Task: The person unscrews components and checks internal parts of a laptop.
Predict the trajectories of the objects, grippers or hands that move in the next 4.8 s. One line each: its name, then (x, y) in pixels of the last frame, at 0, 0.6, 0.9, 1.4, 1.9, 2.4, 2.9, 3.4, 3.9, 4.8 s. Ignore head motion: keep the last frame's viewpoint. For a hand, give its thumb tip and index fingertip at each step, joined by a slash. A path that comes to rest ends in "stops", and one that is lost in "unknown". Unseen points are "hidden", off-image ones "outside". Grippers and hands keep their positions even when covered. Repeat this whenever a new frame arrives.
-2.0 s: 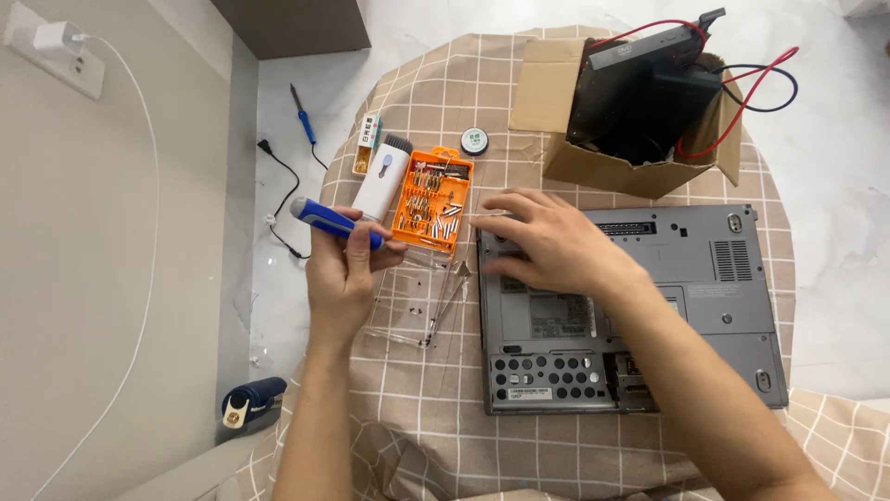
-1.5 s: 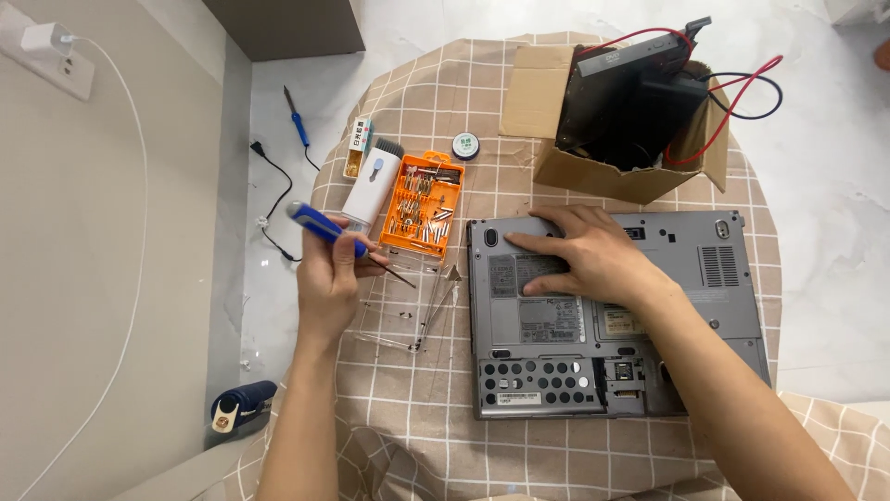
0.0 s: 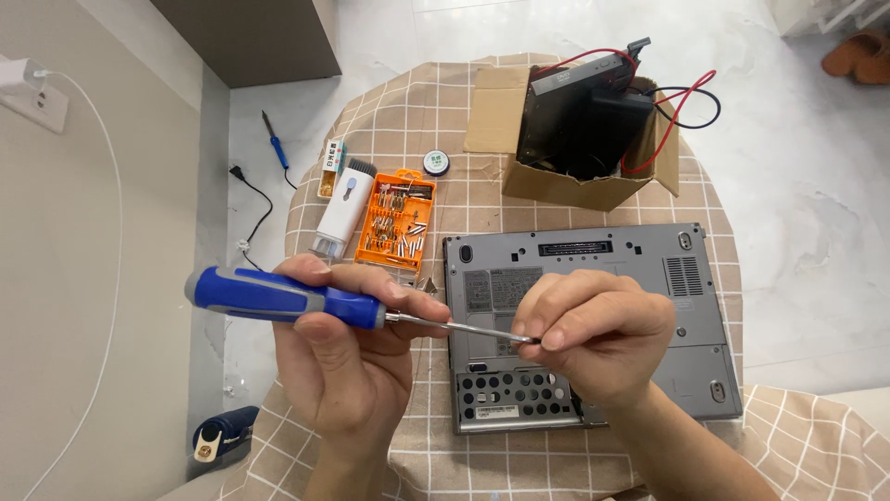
blue and gray screwdriver: (334, 306) (347, 247) (413, 201) (430, 198) (438, 195) (451, 187) (454, 191) (457, 194) (452, 190) (422, 206)
left hand: (308, 323)/(327, 273) (374, 242)/(359, 219) (439, 209)/(416, 194) (453, 207)/(430, 190) (455, 213)/(445, 185) (473, 189)/(475, 143) (481, 181)/(476, 150) (478, 193)/(478, 155) (468, 192)/(471, 146) (440, 206)/(432, 162)
right hand: (531, 353)/(549, 344) (507, 272)/(517, 186) (463, 276)/(461, 225) (461, 279)/(464, 229) (454, 237)/(443, 213) (453, 230)/(453, 221) (451, 229)/(458, 222) (455, 263)/(458, 230) (461, 276)/(464, 234) (460, 252)/(455, 226)

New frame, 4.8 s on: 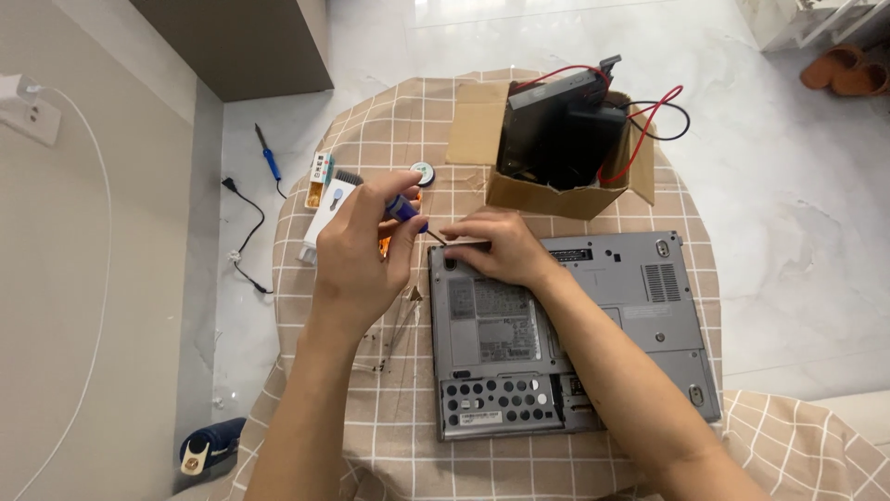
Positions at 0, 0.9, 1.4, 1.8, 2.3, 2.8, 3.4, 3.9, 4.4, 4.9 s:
blue and gray screwdriver: (406, 213) (337, 259) (348, 258) (364, 244) (378, 244) (356, 303) (407, 331) (398, 324) (401, 214) (414, 208)
small black screw: hidden hidden hidden (448, 263) (460, 266) (521, 300) hidden hidden hidden hidden
left hand: (423, 212)/(415, 171) (348, 257)/(330, 218) (359, 254)/(343, 218) (369, 240)/(337, 202) (383, 243)/(344, 202) (349, 311)/(258, 278) (416, 358)/(324, 350) (428, 331)/(317, 324) (424, 221)/(394, 176) (433, 216)/(413, 169)
right hand: (448, 258)/(442, 232) (457, 262)/(456, 250) (479, 238)/(478, 228) (468, 269)/(452, 237) (472, 271)/(465, 252) (527, 310)/(533, 270) (565, 293)/(575, 280) (547, 268)/(554, 235) (449, 290)/(441, 228) (446, 291)/(442, 237)

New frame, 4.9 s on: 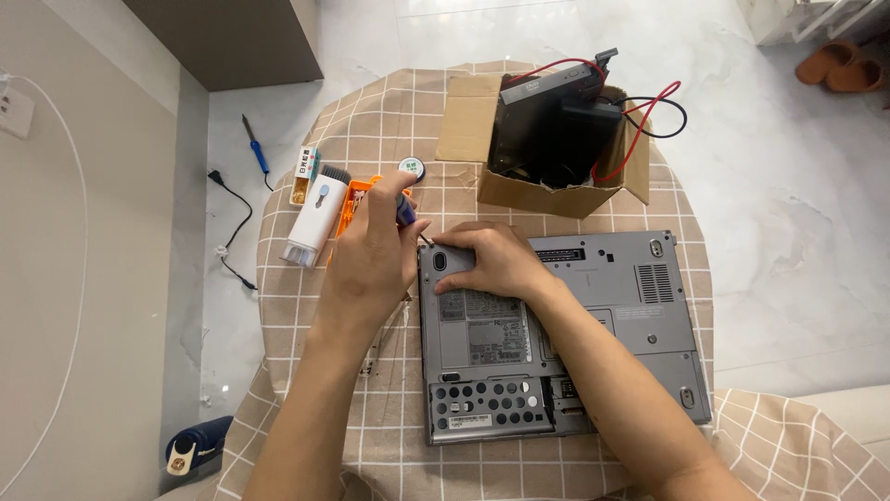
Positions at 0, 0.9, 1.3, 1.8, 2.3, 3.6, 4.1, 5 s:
blue and gray screwdriver: (405, 213) (427, 213) (435, 194) (426, 203) (427, 199) (421, 203) stops
left hand: (425, 221)/(404, 173) (431, 204)/(435, 153) (447, 203)/(450, 159) (434, 205)/(441, 169) (440, 206)/(441, 160) (432, 214)/(435, 157) (439, 206)/(452, 185) (437, 194)/(430, 156)
right hand: (439, 296)/(435, 239) (443, 283)/(436, 228) (430, 221)/(416, 186) (426, 229)/(412, 190) (425, 229)/(414, 205) (427, 240)/(415, 199) (428, 230)/(422, 202) (416, 225)/(410, 181)

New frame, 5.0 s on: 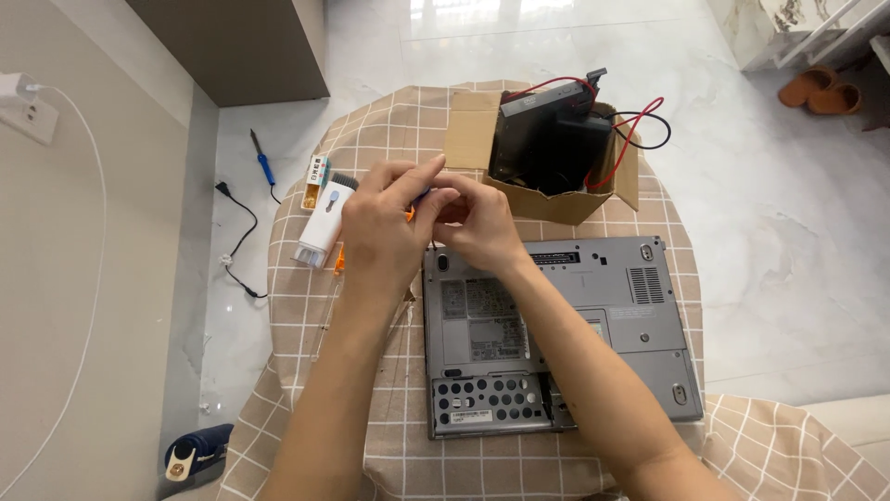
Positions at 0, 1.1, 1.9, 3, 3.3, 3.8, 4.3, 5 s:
blue and gray screwdriver: (423, 200) (432, 193) (435, 201) (414, 213) (415, 213) stops
left hand: (445, 191)/(438, 156) (452, 193)/(441, 152) (448, 202)/(448, 152) (432, 208)/(420, 172) (432, 209)/(418, 173) (434, 211)/(421, 178) (440, 214)/(431, 182) (441, 214)/(433, 181)
right hand: (423, 224)/(418, 183) (427, 284)/(439, 240) (425, 282)/(440, 247) (433, 280)/(437, 256) (430, 277)/(439, 255) (429, 282)/(448, 251) stops

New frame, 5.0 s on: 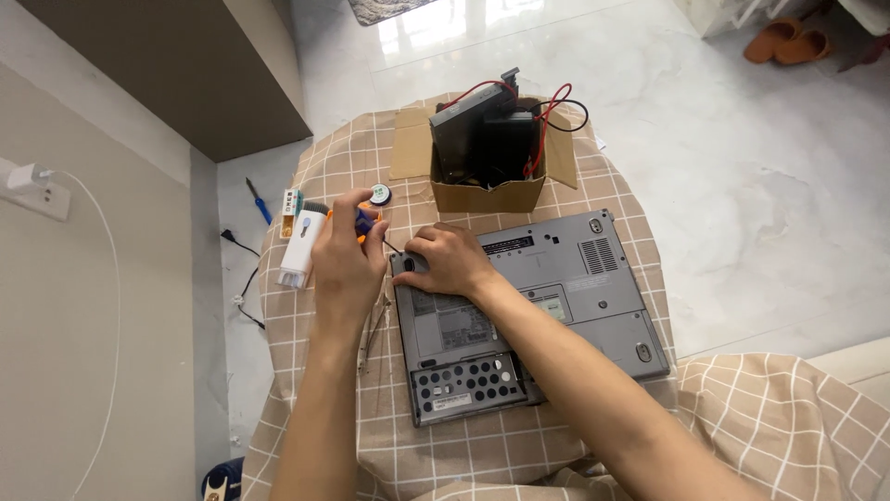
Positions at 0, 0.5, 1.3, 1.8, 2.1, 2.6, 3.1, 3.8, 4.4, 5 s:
blue and gray screwdriver: (364, 224) (358, 210) (382, 214) (360, 218) (363, 218) (375, 233) (376, 234) (370, 206) (382, 224) (384, 215)
left hand: (384, 221)/(368, 191) (381, 203)/(351, 182) (397, 216)/(389, 200) (380, 219)/(358, 200) (384, 218)/(364, 200) (392, 234)/(376, 218) (393, 235)/(377, 220) (400, 206)/(365, 189) (397, 235)/(392, 217) (389, 208)/(382, 184)
right hand: (396, 285)/(411, 253) (400, 281)/(413, 248) (399, 282)/(408, 251) (397, 279)/(412, 250) (397, 281)/(415, 253) (396, 280)/(414, 253) (398, 280)/(416, 253) (397, 281)/(415, 254) (403, 280)/(406, 249) (396, 242)/(395, 227)

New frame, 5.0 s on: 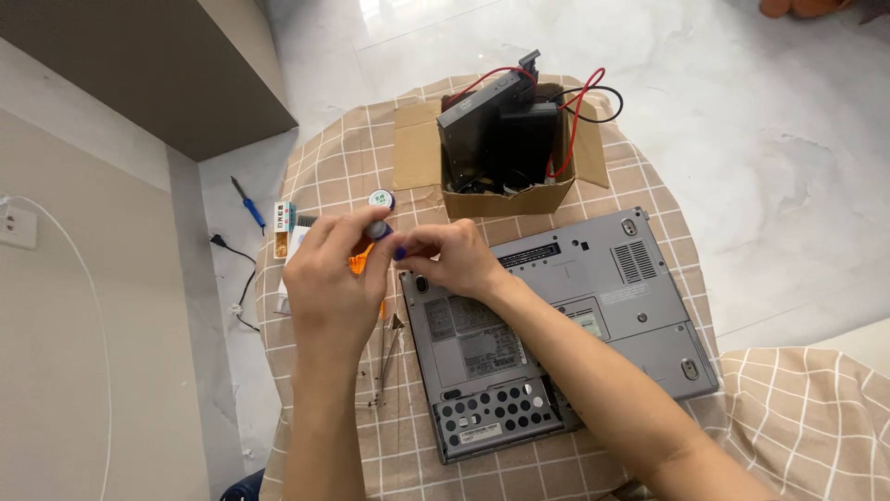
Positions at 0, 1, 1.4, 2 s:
blue and gray screwdriver: (387, 238) (389, 251) (390, 257) (376, 252)
left hand: (393, 236)/(382, 210) (410, 246)/(397, 213) (413, 254)/(395, 208) (396, 248)/(376, 205)
right hand: (401, 261)/(399, 244) (385, 257)/(385, 233) (393, 266)/(380, 239) (415, 318)/(422, 268)

